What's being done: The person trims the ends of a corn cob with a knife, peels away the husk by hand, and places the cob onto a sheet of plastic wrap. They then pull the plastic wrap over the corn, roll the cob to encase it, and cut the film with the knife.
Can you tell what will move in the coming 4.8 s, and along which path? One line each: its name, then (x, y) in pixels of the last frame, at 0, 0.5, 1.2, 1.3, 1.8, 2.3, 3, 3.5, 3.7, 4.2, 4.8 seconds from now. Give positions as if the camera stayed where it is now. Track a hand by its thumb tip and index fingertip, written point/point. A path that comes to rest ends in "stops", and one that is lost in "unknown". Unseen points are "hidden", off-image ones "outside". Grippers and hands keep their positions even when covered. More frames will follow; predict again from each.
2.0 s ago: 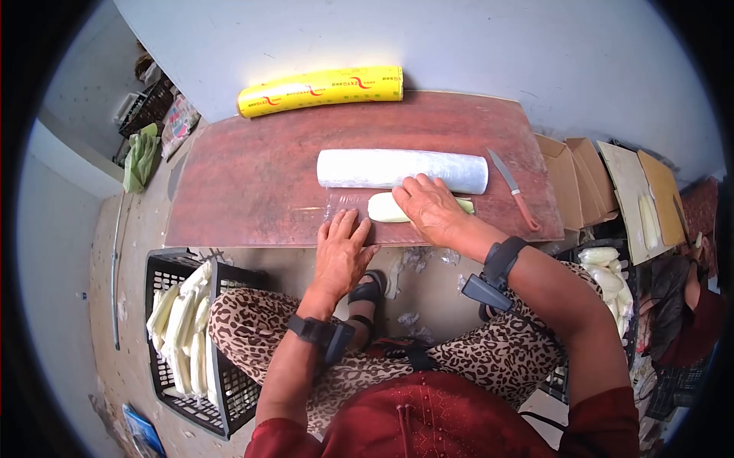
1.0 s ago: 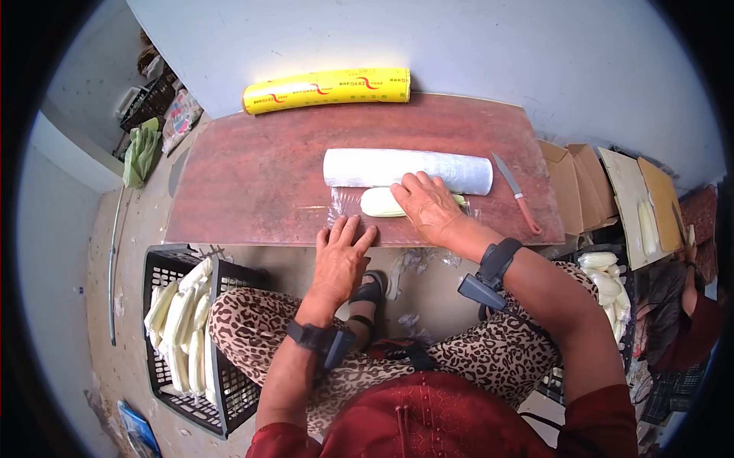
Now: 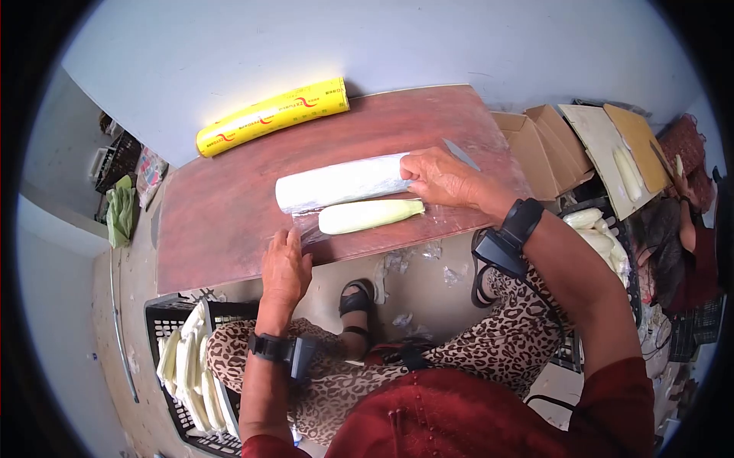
left hand: (308, 258)/(297, 231) (297, 260)/(290, 248) (284, 250)/(284, 247) (282, 248)/(282, 243) (305, 250)/(304, 248) (298, 241)/(297, 240) (298, 228)/(296, 228) (286, 232)/(286, 232) (277, 245)/(277, 244) (369, 259)/(367, 226) (361, 247)/(356, 218)
right hand: (416, 187)/(415, 179) (438, 235)/(434, 221) (442, 230)/(438, 227) (446, 229)/(439, 223) (407, 224)/(390, 207) (408, 218)/(391, 207) (387, 231)/(387, 204) (388, 228)/(387, 208) (390, 235)/(391, 214) (392, 239)/(392, 220) (385, 227)/(388, 212)

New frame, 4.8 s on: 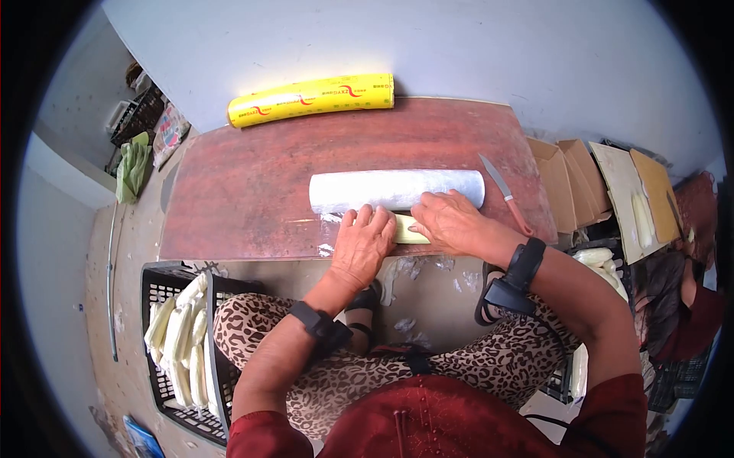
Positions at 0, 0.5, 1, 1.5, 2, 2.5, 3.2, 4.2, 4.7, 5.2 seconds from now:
husked corn cob: (407, 229) (409, 222) (402, 210) (395, 215) (390, 226) (406, 229) (408, 223) (405, 214) (401, 228) (395, 227)
white roll of plastic wrap: (397, 189) (392, 168) (388, 165) (391, 180) (391, 180) (391, 180) (386, 172) (386, 154) stops
left hand: (388, 247)/(390, 217) (392, 240)/(390, 211) (392, 220)/(384, 199) (395, 219)/(387, 202) (373, 224)/(356, 218) (400, 248)/(398, 213) (402, 240)/(396, 212) (400, 225)/(391, 208) (392, 221)/(386, 213) (299, 213)/(296, 214)
right hand: (417, 231)/(422, 217) (421, 186)/(413, 165) (410, 210)/(407, 183) (412, 217)/(410, 204) (416, 234)/(409, 219) (416, 235)/(409, 219) (422, 201)/(405, 187) (415, 222)/(406, 203) (416, 241)/(408, 217) (418, 242)/(410, 218)

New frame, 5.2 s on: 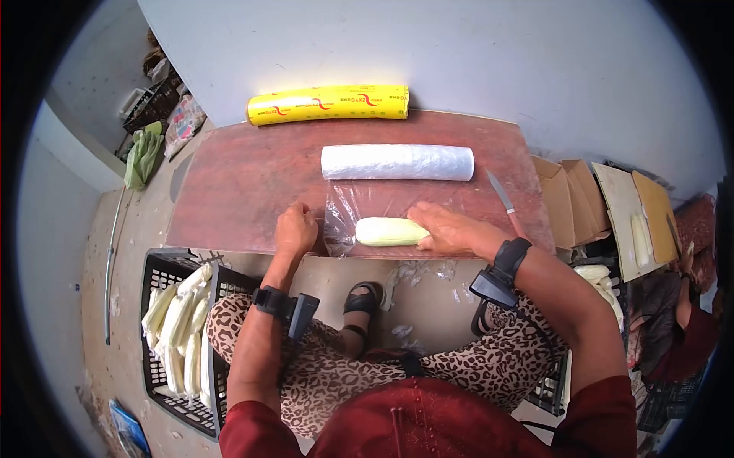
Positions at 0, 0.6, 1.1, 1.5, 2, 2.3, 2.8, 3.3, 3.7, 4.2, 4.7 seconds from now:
left hand: (310, 210)/(307, 212) (321, 230)/(317, 223) (326, 228)/(321, 239) (345, 254)/(341, 227) (329, 228)/(329, 233) (326, 226)/(323, 230) (374, 228)/(364, 202) (408, 255)/(396, 223) (407, 255)/(394, 226) (415, 240)/(391, 225) (400, 216)/(392, 217)
right hand: (422, 246)/(416, 223) (421, 246)/(417, 224) (421, 246)/(418, 224) (421, 246)/(417, 224) (422, 246)/(417, 223) (422, 247)/(417, 225) (422, 245)/(417, 224) (425, 245)/(418, 227) (466, 228)/(467, 224) (466, 224)/(467, 226) (420, 246)/(422, 227)

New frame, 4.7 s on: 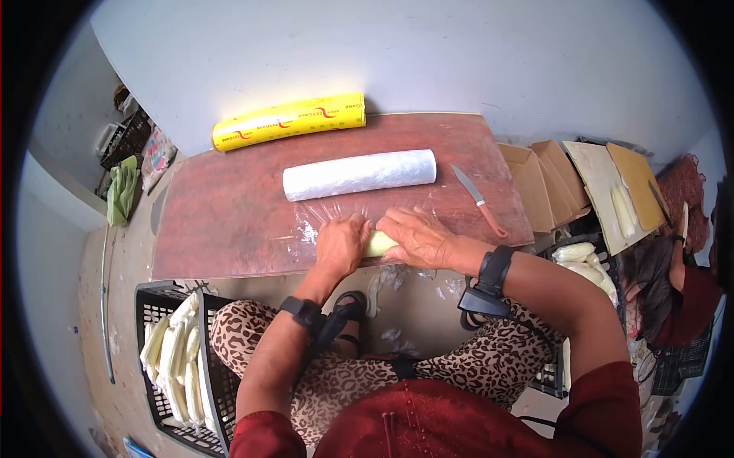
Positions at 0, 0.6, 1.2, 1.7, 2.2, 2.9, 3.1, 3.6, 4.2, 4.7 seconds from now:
husked corn cob: (376, 243) (362, 249) (378, 246) (380, 242) (384, 260) (383, 254) (383, 252) stops
white roll of plastic wrap: (360, 173) (360, 173) (360, 173) (362, 177) (367, 181) (368, 169) (367, 164) (365, 155) (361, 151) (360, 163)
left hand: (368, 223)/(361, 226) (322, 223)/(317, 221) (387, 268)/(372, 228) (389, 260)/(373, 230) (392, 278)/(377, 252) (396, 271)/(377, 246) (397, 268)/(377, 246) (397, 267)/(376, 244) (395, 263)/(374, 242) (392, 260)/(376, 235)
right hand: (390, 252)/(389, 233) (389, 260)/(380, 240) (394, 253)/(382, 234) (390, 196)/(379, 160) (393, 186)/(389, 161) (397, 183)/(387, 154) (395, 172)/(389, 150) (382, 168)/(383, 151) (390, 183)/(386, 169) (392, 264)/(383, 235)

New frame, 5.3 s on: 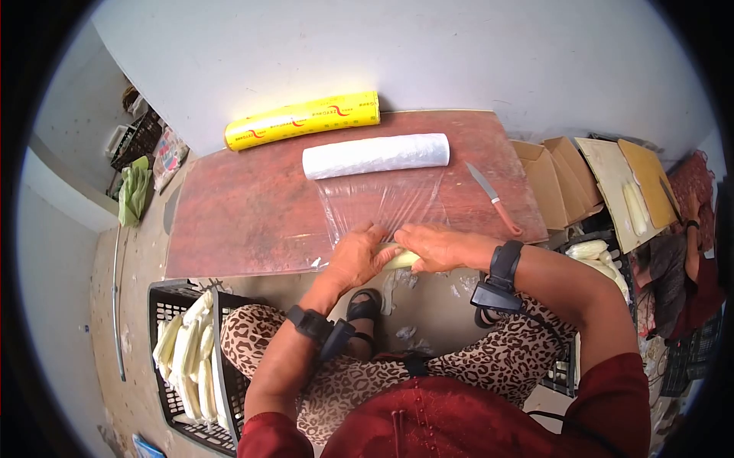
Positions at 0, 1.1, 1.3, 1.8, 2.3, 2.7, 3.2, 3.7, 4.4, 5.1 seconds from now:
husked corn cob: (398, 259) (388, 259) (389, 256) (387, 257) (396, 241) (398, 242) (398, 241) (397, 243) (395, 252) (395, 254)
left hand: (394, 249)/(382, 237) (317, 237)/(320, 244) (315, 237)/(320, 245) (317, 241)/(322, 252) (327, 232)/(335, 249) (323, 243)/(328, 248) (344, 259)/(340, 251) (330, 259)/(325, 261) (316, 278)/(316, 276) (329, 255)/(329, 272)

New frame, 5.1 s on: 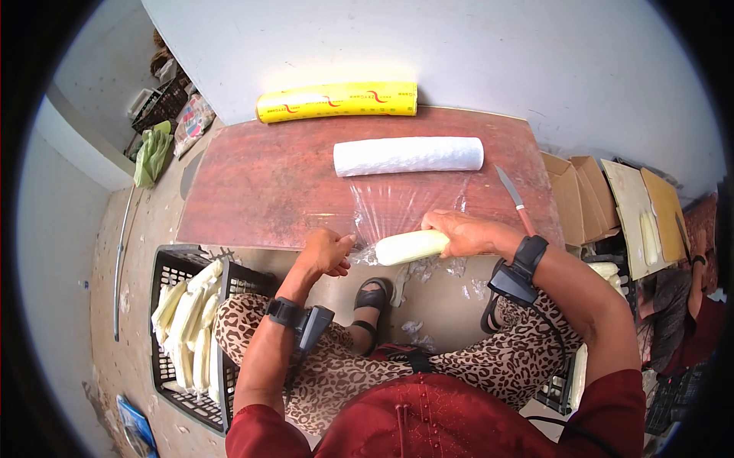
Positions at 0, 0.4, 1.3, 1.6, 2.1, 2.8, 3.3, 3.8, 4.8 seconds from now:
husked corn cob: (417, 245) (418, 246) (418, 246) (417, 245) (417, 245) (417, 246) (416, 248) (428, 248) (435, 252)
left hand: (351, 238)/(348, 255) (335, 241)/(338, 250) (345, 246)/(344, 252) (341, 245)/(338, 253) (351, 224)/(348, 231) (340, 237)/(339, 244) (327, 237)/(325, 241) (434, 269)/(435, 232) (430, 270)/(428, 239)
right hand: (443, 255)/(432, 234) (443, 256)/(430, 235) (443, 256)/(431, 235) (441, 253)/(428, 234) (440, 254)/(427, 234) (441, 254)/(428, 234) (440, 253)/(425, 235) (445, 254)/(430, 239) (501, 260)/(498, 241)

